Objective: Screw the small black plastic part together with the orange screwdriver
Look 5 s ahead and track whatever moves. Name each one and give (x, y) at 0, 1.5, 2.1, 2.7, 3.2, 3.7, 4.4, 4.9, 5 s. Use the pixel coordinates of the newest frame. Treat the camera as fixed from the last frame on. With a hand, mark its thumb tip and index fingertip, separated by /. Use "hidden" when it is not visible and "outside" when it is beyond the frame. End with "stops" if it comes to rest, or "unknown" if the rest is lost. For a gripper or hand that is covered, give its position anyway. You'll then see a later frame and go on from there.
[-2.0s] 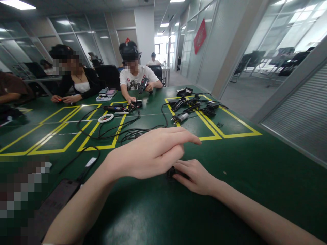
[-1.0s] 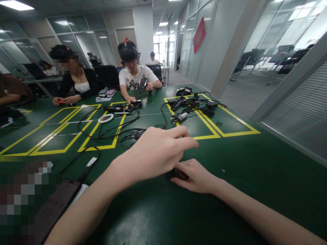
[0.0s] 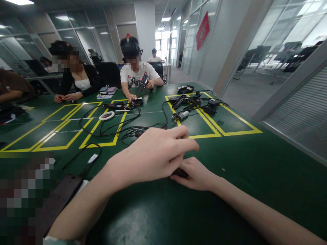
orange and black screwdriver: hidden (180, 160) hidden hidden (169, 149) (171, 148) (173, 145) (169, 147) (172, 151)
small black plastic part: (179, 174) hidden (182, 177) (179, 173) (178, 173) (179, 173) (172, 165) stops
left hand: (180, 150)/(189, 154) (177, 168)/(193, 169) (177, 148)/(186, 150) (171, 153)/(186, 152) (174, 148)/(188, 147) (178, 147)/(196, 144) (187, 148)/(208, 127) (174, 132)/(173, 144) (177, 136)/(176, 142)
right hand: (171, 176)/(169, 170) (173, 183)/(173, 183) (170, 178)/(167, 172) (169, 176)/(168, 170) (170, 175)/(168, 169) (172, 173)/(172, 171) (170, 171)/(167, 162) stops

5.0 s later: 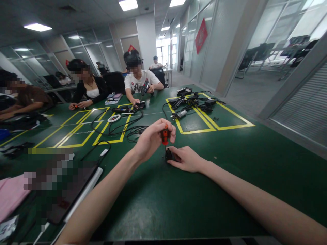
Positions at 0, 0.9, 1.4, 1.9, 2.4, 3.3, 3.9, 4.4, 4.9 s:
left hand: (168, 125)/(168, 131) (169, 124)/(164, 126) (170, 122)/(164, 128) (169, 121)/(167, 131) (166, 123)/(167, 133) (171, 126)/(166, 131) (170, 126)/(167, 129) (171, 131)/(166, 130) (172, 126)/(166, 127)

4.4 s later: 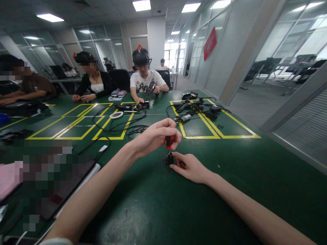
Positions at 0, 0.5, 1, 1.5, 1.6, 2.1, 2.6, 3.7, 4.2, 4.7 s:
left hand: (180, 133)/(173, 132) (180, 127)/(173, 129) (180, 126)/(173, 130) (179, 124)/(174, 130) (180, 125)/(171, 127) (176, 124)/(174, 131) (169, 121)/(171, 132) (180, 130)/(172, 128) (178, 128)/(171, 130) (172, 121)/(173, 134)

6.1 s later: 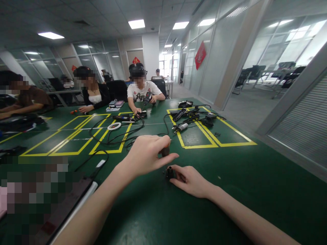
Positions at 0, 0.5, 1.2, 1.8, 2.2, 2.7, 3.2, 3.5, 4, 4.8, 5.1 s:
left hand: (175, 155)/(165, 153) (174, 154)/(170, 150) (168, 152)/(171, 150) (175, 152)/(172, 151) (174, 152)/(173, 152) (174, 156)/(173, 153) (171, 151)/(172, 150) (172, 153)/(173, 151) stops

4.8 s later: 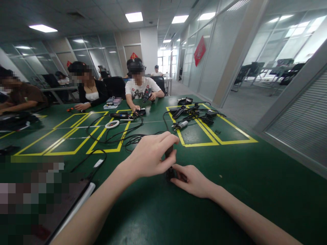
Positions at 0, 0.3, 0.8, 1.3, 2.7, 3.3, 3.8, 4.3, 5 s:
small black plastic part: (172, 174) (172, 175) (172, 175) (172, 174) (172, 174) (172, 174) (173, 174) (177, 175) (179, 176)
left hand: (173, 151)/(176, 149) (173, 154)/(176, 150) (172, 154)/(174, 154) (176, 152)/(173, 153) (175, 153)/(177, 145) (176, 154)/(176, 148) (174, 152)/(179, 149) (175, 153)/(185, 147) (175, 152)/(193, 142)

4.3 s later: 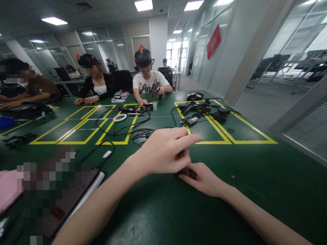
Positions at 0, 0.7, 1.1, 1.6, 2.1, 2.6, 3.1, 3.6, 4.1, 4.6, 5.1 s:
left hand: (186, 149)/(197, 143) (186, 148)/(206, 139) (188, 147)/(205, 139) (184, 145)/(202, 138) (186, 146)/(203, 138) (186, 146)/(203, 140) (187, 146)/(201, 139) (185, 147)/(200, 141) stops

